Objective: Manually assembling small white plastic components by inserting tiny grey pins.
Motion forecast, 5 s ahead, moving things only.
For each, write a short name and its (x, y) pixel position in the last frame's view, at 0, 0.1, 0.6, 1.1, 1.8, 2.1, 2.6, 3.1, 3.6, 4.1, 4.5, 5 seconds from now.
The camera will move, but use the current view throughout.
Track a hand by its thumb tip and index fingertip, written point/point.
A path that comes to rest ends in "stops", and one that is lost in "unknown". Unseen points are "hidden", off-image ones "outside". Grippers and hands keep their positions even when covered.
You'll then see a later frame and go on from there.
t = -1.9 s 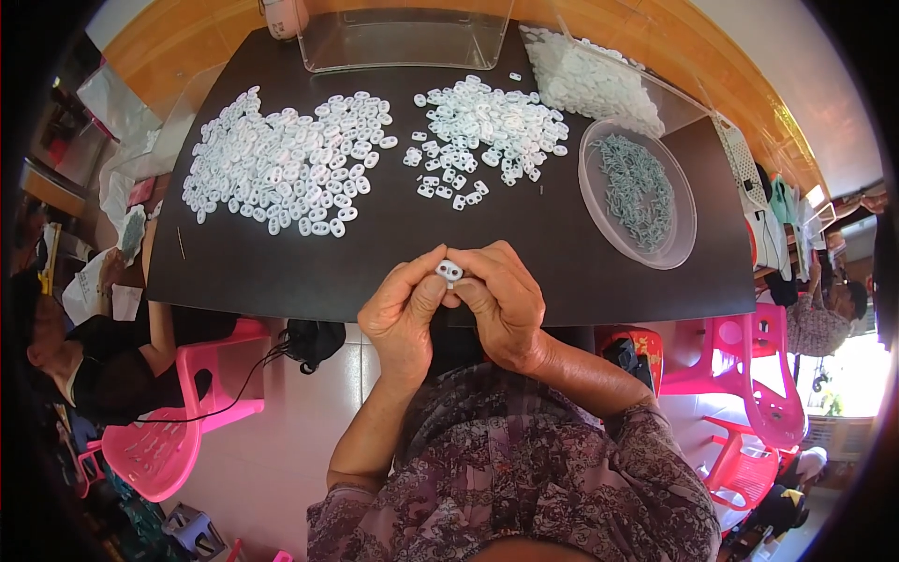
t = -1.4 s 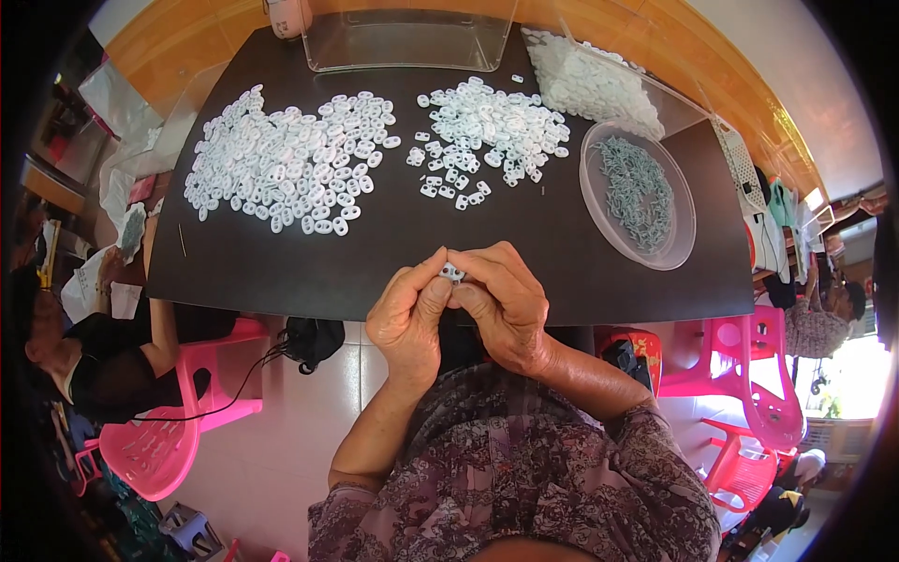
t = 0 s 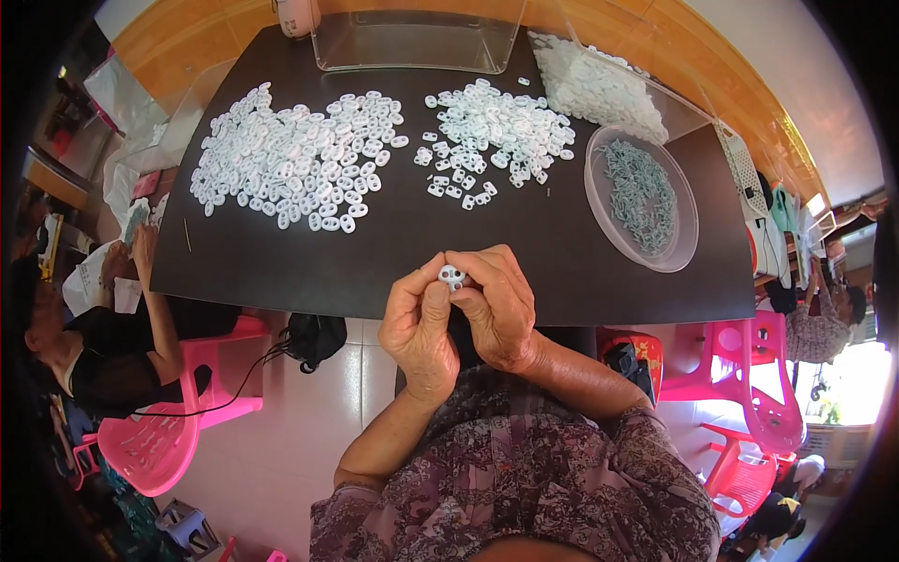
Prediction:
white two-hole plastic cord lock: (451, 275) (453, 276) (452, 275) (451, 276) (448, 275) (451, 272) (448, 272) (453, 269) (458, 271) (504, 288) (584, 299) (593, 280)
left hand: (435, 288)/(435, 264) (438, 288)/(437, 263) (437, 286)/(435, 263) (436, 284)/(434, 260) (434, 280)/(435, 260) (433, 279)/(437, 264) (427, 272)/(434, 265) (437, 275)/(439, 251) (439, 281)/(444, 260) (492, 296)/(492, 271) (583, 305)/(576, 283) (579, 283)/(580, 262)
right hand: (453, 287)/(458, 256) (454, 286)/(459, 255) (450, 288)/(455, 253) (453, 286)/(457, 251) (449, 286)/(453, 254) (450, 283)/(453, 256) (448, 282)/(454, 251) (453, 281)/(461, 254) (457, 279)/(467, 258) (497, 294)/(516, 271) (568, 303)/(593, 286) (593, 288)/(615, 276)

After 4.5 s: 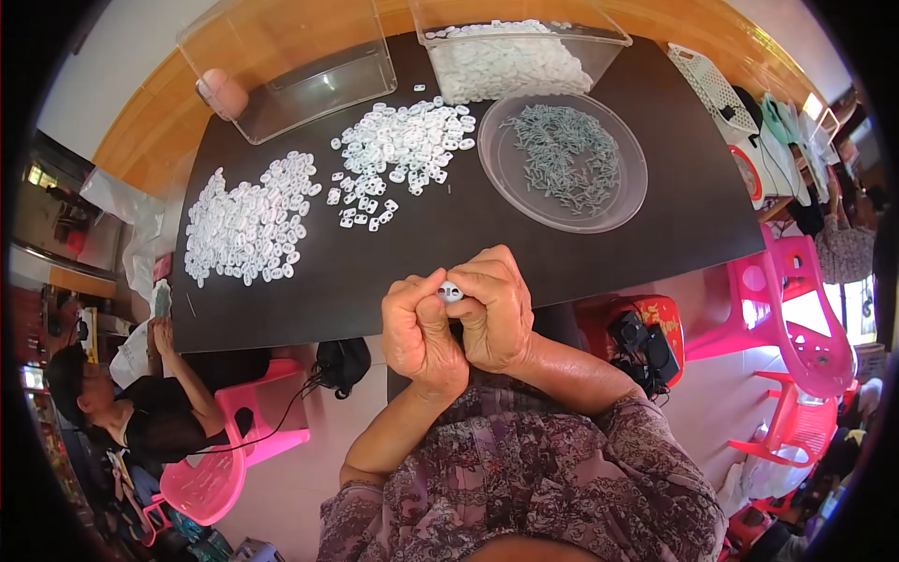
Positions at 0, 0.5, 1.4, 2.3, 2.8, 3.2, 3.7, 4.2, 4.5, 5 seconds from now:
white two-hole plastic cord lock: (449, 291) (474, 267) hidden hidden hidden hidden hidden hidden hidden hidden
small white plastic insert: hidden hidden hidden hidden hidden hidden hidden hidden (405, 255) (394, 274)
left hand: (437, 299)/(440, 278) (456, 275)/(461, 252) (431, 272)/(427, 259) (387, 221)/(388, 206) (360, 248)/(354, 237) (382, 224)/(380, 219) (401, 213)/(400, 210) (410, 230)/(408, 223) (398, 253)/(391, 246) (388, 269)/(387, 266)
right hand: (442, 298)/(455, 276) (481, 275)/(490, 259) (542, 76)/(537, 64) (408, 171)/(410, 168) (405, 184)/(408, 175) (411, 181)/(419, 178) (454, 200)/(460, 200) (443, 240)/(444, 235) (420, 253)/(415, 246) (404, 274)/(401, 264)

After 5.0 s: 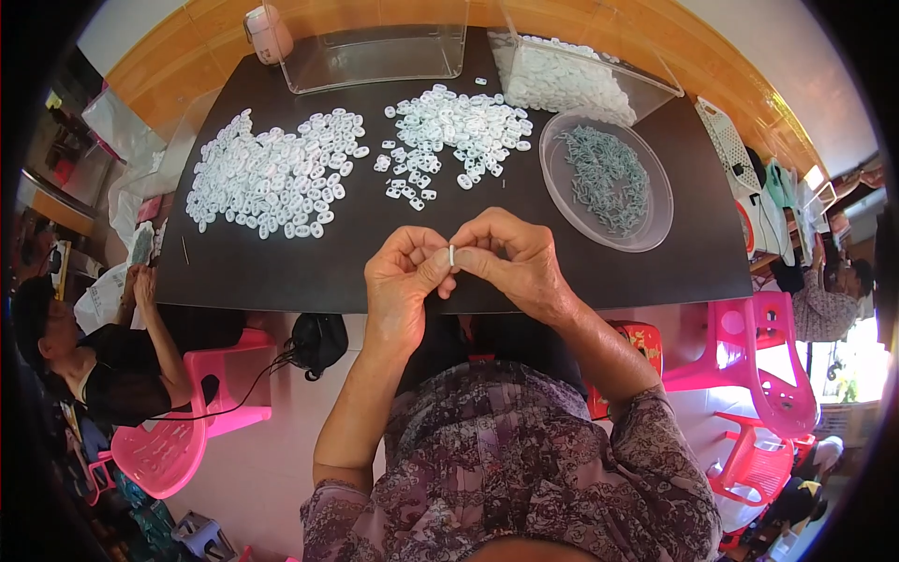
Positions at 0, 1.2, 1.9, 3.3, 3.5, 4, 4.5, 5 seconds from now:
tiny grey pin: (504, 183) hidden hidden (460, 267) (459, 269) (452, 267) (445, 265) (438, 254)
left hand: (449, 249)/(443, 246) (441, 261)/(442, 253) (441, 265)/(444, 257) (456, 269)/(457, 254) (454, 272)/(456, 260) (450, 279)/(454, 266) (444, 271)/(444, 258) (442, 270)/(439, 254)
right hand: (461, 258)/(458, 247) (508, 187)/(502, 178) (511, 192)/(511, 184) (467, 266)/(466, 257) (464, 268)/(464, 260) (460, 272)/(462, 263) (452, 266)/(451, 262) (450, 262)/(455, 263)

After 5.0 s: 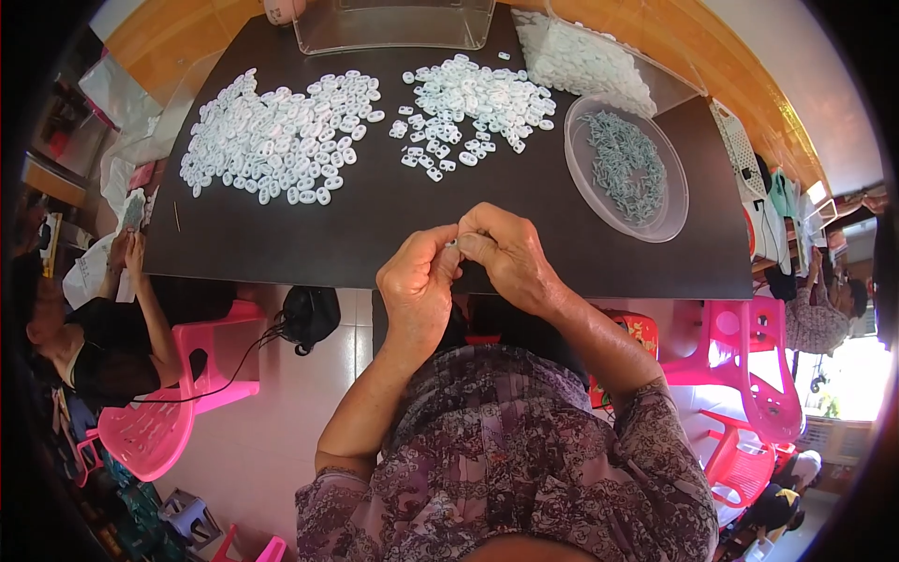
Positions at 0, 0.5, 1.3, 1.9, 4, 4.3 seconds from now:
small white plastic insert: (454, 244) (439, 224) (434, 223) (443, 216) (459, 237) (465, 239)
tiny grey pin: (456, 230) (448, 218) (444, 217) (452, 207) hidden hidden
white oval plastic shell: (468, 159) (468, 159) (475, 196) (476, 200) (461, 228) (464, 230)
left hand: (458, 248)/(456, 230) (441, 228)/(440, 209) (437, 226)/(437, 208) (444, 216)/(446, 204) (456, 236)/(455, 213) (453, 236)/(451, 214)
right hand: (466, 239)/(471, 241) (477, 192)/(473, 187) (477, 185)/(478, 184) (480, 194)/(478, 191) (469, 242)/(466, 221) (471, 254)/(473, 225)

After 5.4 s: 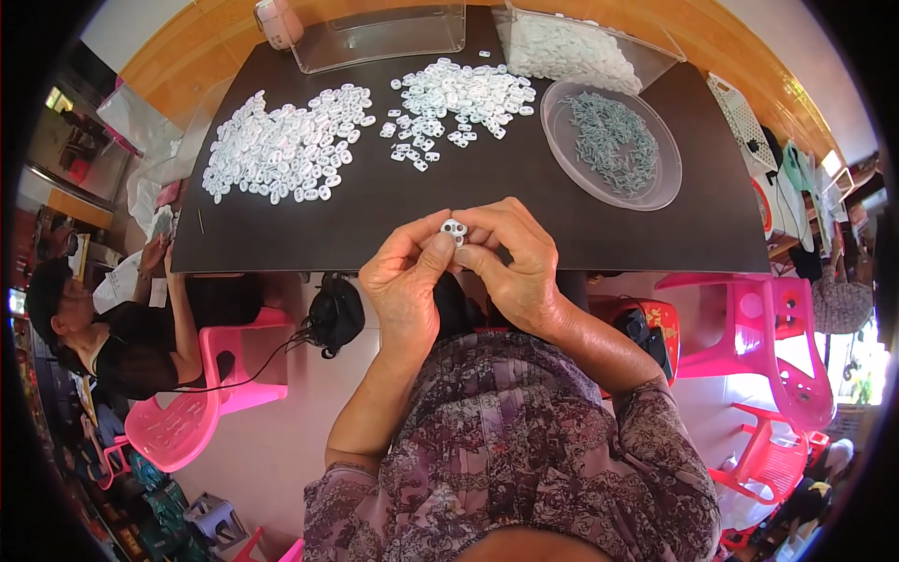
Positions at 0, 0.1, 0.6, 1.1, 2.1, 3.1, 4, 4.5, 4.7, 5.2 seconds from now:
small white plastic insert: (458, 239) (457, 242) (449, 248) (441, 249) (440, 258) hidden hidden hidden hidden hidden
white oval plastic shell: (454, 228) (453, 230) (446, 238) (436, 236) (441, 249) (434, 245) hidden hidden hidden hidden
left hand: (445, 237)/(444, 217) (445, 241)/(444, 220) (434, 252)/(432, 224) (420, 246)/(424, 226) (421, 261)/(425, 245) (412, 255)/(421, 236) (477, 172)/(476, 137) (500, 175)/(501, 146) (471, 184)/(478, 156) (468, 176)/(466, 157)
right hand: (465, 247)/(461, 218) (463, 250)/(460, 219) (455, 253)/(456, 222) (441, 254)/(446, 221) (434, 260)/(444, 236) (439, 249)/(442, 232) (595, 17)/(595, 10) (586, 18)/(586, 13) (588, 23)/(589, 16) (519, 108)/(509, 100)

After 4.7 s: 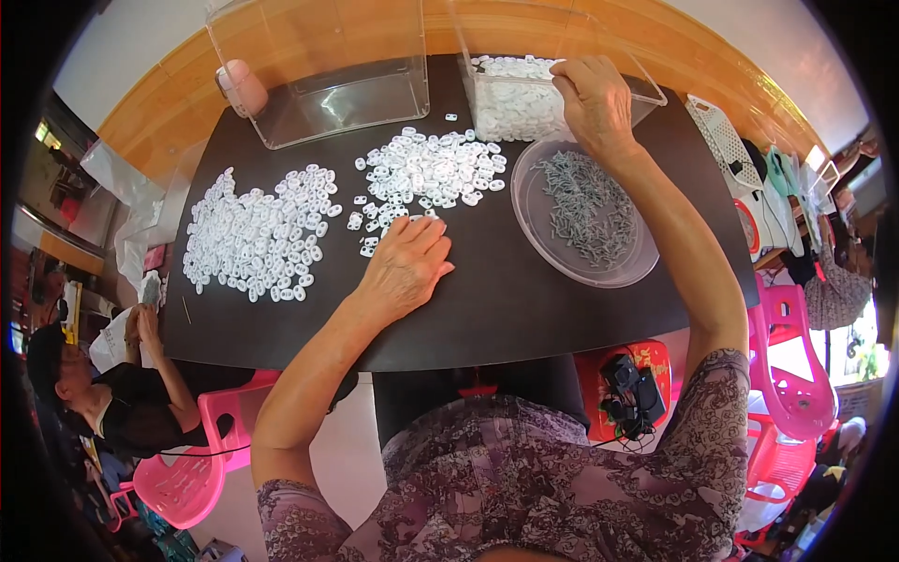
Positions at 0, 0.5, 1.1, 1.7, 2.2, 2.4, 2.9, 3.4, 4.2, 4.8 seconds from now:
small white plastic insert: hidden hidden hidden hidden hidden hidden hidden hidden (426, 286) (440, 319)
left hand: (443, 270)/(447, 242) (440, 262)/(436, 243) (420, 255)/(421, 224) (402, 266)/(409, 246) (430, 252)/(435, 238) (446, 246)/(454, 232) (437, 259)/(433, 255) (436, 252)/(430, 246) (426, 294)/(427, 287) (434, 314)/(436, 315)
right hand: (557, 78)/(558, 71) (488, 184)/(477, 176) (475, 194)/(462, 191) (451, 211)/(446, 206) (467, 195)/(465, 193) (471, 203)/(470, 200) (479, 206)/(477, 203) (462, 207)/(462, 206) (436, 298)/(436, 296) (567, 233)/(566, 228)

